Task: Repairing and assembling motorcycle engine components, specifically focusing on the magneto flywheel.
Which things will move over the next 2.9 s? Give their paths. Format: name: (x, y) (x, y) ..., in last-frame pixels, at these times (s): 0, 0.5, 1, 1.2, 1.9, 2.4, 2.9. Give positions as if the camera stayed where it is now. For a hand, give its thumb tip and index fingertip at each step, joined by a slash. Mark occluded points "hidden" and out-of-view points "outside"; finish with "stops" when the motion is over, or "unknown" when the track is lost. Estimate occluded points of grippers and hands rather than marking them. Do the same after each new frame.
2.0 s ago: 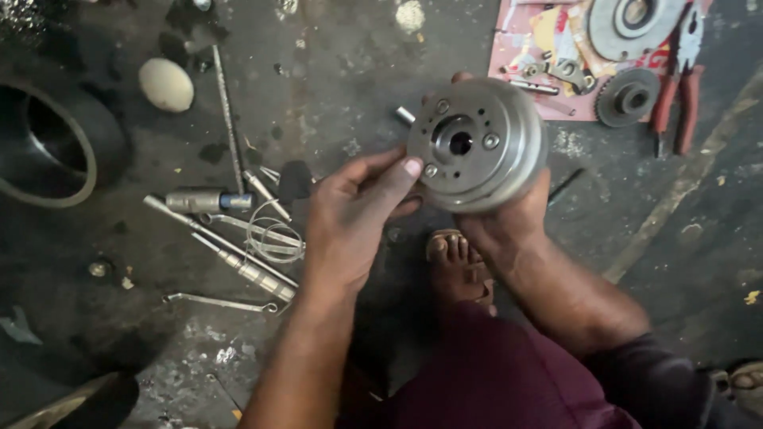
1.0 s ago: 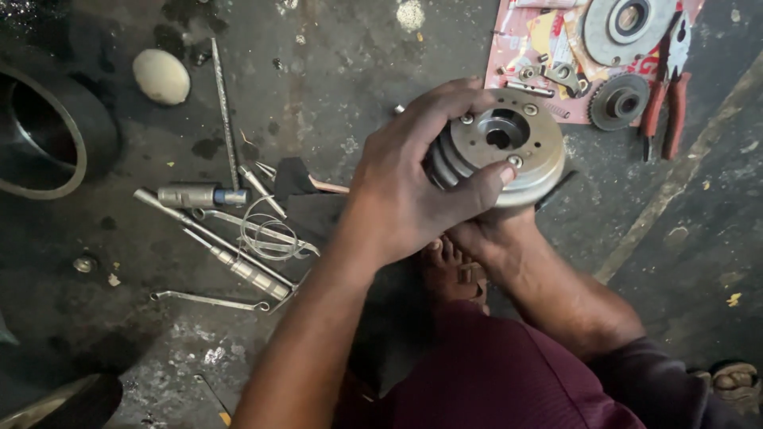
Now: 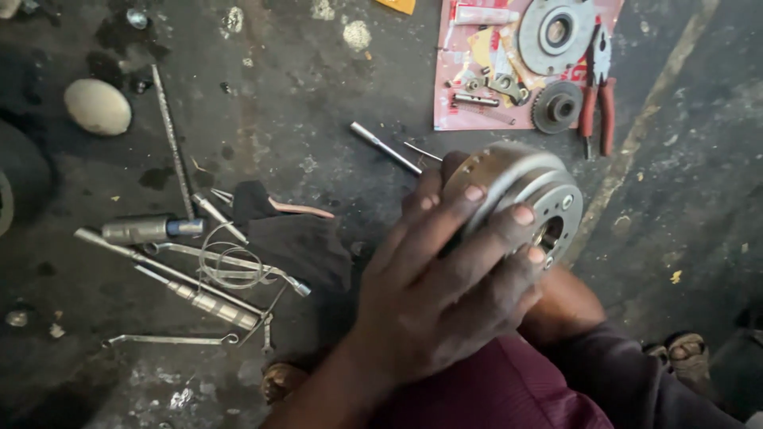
round metal magneto flywheel: (515, 212) (427, 238) (393, 261) (397, 259) (379, 239) (361, 246) (281, 266)
left hand: (530, 288)/(527, 251) (430, 275)/(422, 206) (399, 275)/(404, 227) (404, 267)/(407, 225) (363, 247)/(362, 191) (333, 252)/(329, 198) (246, 203)/(293, 198)
right hand: (441, 203)/(438, 215) (399, 266)/(378, 232) (393, 291)/(364, 254) (396, 283)/(369, 245) (367, 256)/(343, 220) (370, 262)/(352, 221) (346, 266)/(324, 240)

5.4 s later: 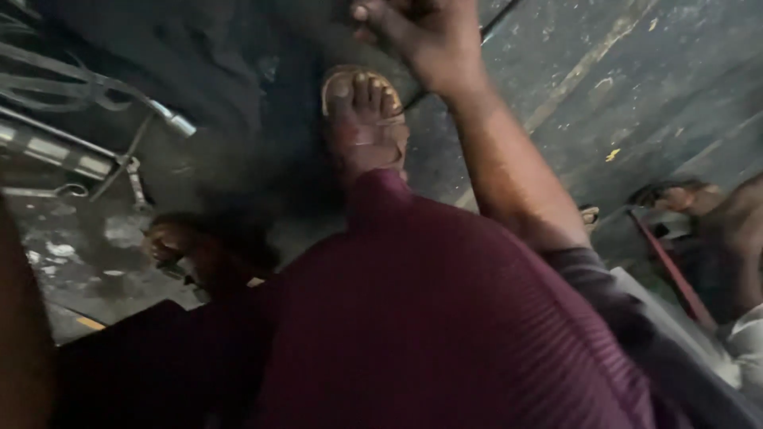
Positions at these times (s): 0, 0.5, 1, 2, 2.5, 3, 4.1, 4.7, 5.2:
right hand: (374, 4)/outside outside outside outside outside outside outside outside outside

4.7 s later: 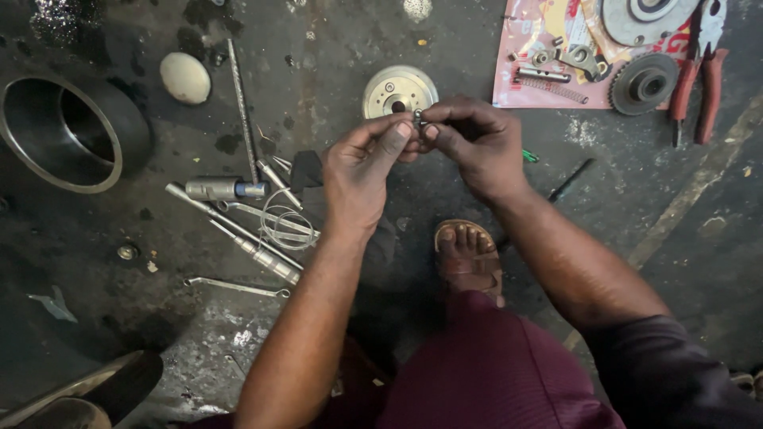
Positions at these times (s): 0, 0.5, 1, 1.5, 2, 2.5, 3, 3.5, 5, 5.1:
round metal magneto flywheel: (399, 99) (399, 99) (399, 99) (399, 99) (399, 99) (395, 112) (393, 114) (397, 117) (409, 107) (410, 106)
small green-handled screwdriver: (527, 155) (527, 155) (527, 155) (527, 155) (527, 155) (527, 155) (527, 155) (527, 155) (482, 106) (486, 105)
left hand: (400, 129)/(406, 117) (406, 131)/(406, 115) (400, 144)/(398, 130) (363, 132)/(364, 123) (363, 127)/(365, 119) (382, 123)/(357, 93) (391, 121)/(359, 90) (387, 116)/(366, 90) (397, 120)/(376, 85) (397, 121)/(376, 85)
right hand: (434, 131)/(433, 116) (427, 133)/(425, 117) (417, 138)/(413, 122) (405, 117)/(399, 109) (405, 122)/(399, 113) (404, 117)/(403, 111) (394, 115)/(401, 107) (471, 86)/(469, 78) (446, 137)/(443, 115) (447, 136)/(442, 115)

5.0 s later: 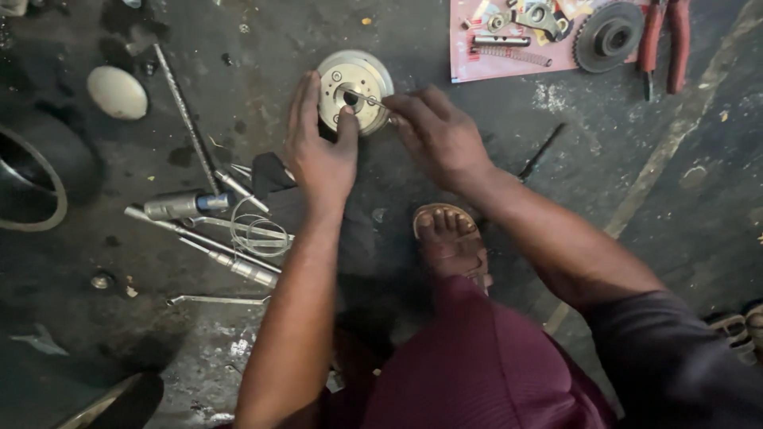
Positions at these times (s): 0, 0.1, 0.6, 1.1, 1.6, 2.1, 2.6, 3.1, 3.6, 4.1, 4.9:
round metal magneto flywheel: (354, 93) (355, 92) (354, 92) (355, 93) (383, 81) stops
small green-handled screwdriver: (379, 102) (380, 103) (380, 104) (380, 104) (386, 104) (392, 103) (398, 103) (394, 107) (395, 108) (396, 108) (418, 124)
left hand: (347, 109)/(315, 73) (346, 109)/(315, 74) (346, 110)/(316, 75) (343, 111)/(314, 76) (456, 28)/(461, 9) (490, 19)/(486, 12) (369, 77)/(369, 58) (363, 103)/(371, 80) (356, 102)/(362, 85) (355, 93)/(356, 85) (342, 95)/(357, 77)
right hand: (399, 122)/(390, 98) (399, 121)/(389, 98) (400, 120)/(390, 100) (398, 122)/(388, 103) (415, 133)/(407, 107) (423, 137)/(414, 102) (416, 128)/(407, 103) (411, 127)/(404, 106) (410, 129)/(403, 106) (413, 131)/(405, 106) (433, 141)/(429, 120)

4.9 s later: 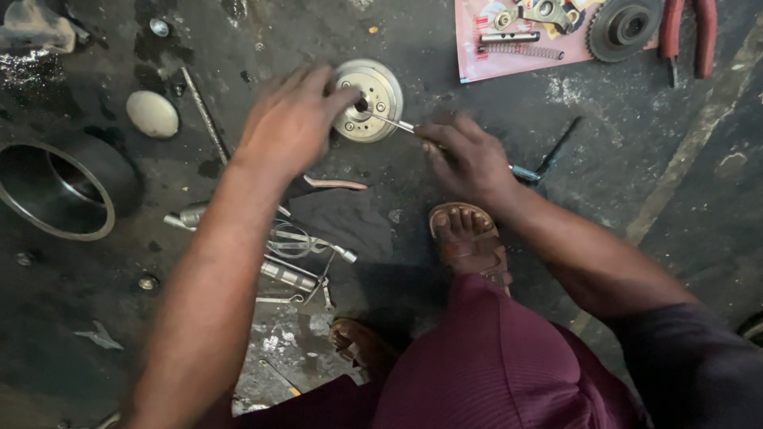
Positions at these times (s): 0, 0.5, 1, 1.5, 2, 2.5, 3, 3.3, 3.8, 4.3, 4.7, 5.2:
round metal magneto flywheel: (365, 101) (358, 100) (354, 97) (375, 102) (372, 101) (363, 107) (367, 106) (371, 97) (373, 98) (377, 90) (382, 94) (382, 94)
small green-handled screwdriver: (412, 132) (416, 133) (419, 128) (438, 63) outside (442, 15) (410, 74) (413, 72) (411, 83) (392, 85) (425, 140) outside
left hand: (336, 111)/(349, 93) (346, 100)/(323, 79) (345, 101)/(319, 78) (378, 143)/(392, 59) (403, 145)/(366, 56) (391, 149)/(316, 78) (372, 152)/(354, 67) (398, 130)/(347, 69) (385, 137)/(343, 64) (393, 118)/(332, 75) (399, 140)/(395, 124) (403, 130)/(409, 111)
right hand: (428, 148)/(422, 129) (435, 143)/(428, 127) (436, 140)/(429, 124) (489, 125)/(481, 111) outside (434, 36)/(437, 19) (402, 95)/(400, 80) (405, 94)/(404, 80) (399, 94)/(391, 79) (388, 91)/(379, 75) (416, 142)/(411, 119) (537, 3)/outside

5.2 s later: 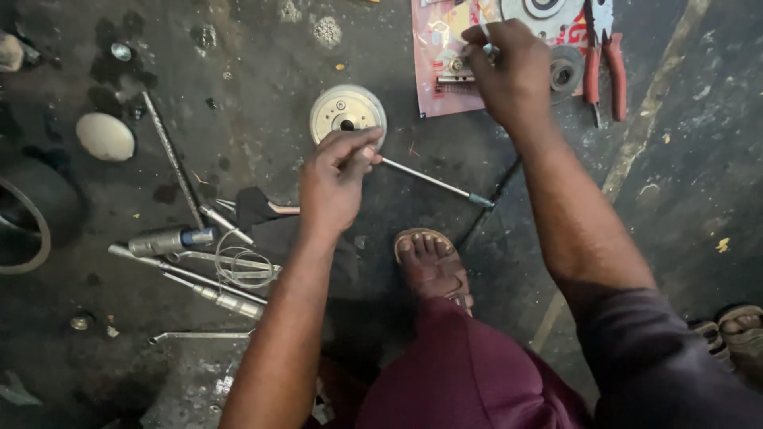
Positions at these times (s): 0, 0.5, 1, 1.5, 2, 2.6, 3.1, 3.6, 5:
small green-handled screwdriver: (488, 42) (439, 100) (518, 41) outside (430, 107) (417, 113) (401, 131) (360, 112) (325, 123)
tiny metal spring pin: hidden hidden hidden hidden (372, 130) (371, 133) (363, 145) hidden hidden
left hand: (370, 149)/(375, 133) (370, 145)/(369, 133) (358, 151)/(366, 141) (367, 154)/(367, 141) (361, 148)/(360, 130) (363, 148)/(361, 130) (353, 151)/(344, 121) (347, 157)/(298, 112) (366, 152)/(307, 92)
right hand: (478, 47)/(475, 32) (441, 111)/(434, 90) (507, 35)/(507, 20) (460, 11)/outside (395, 135)/(391, 119) (387, 142)/(383, 130) (385, 158)/(376, 137) (353, 126)/(354, 112) (343, 122)/(342, 114)

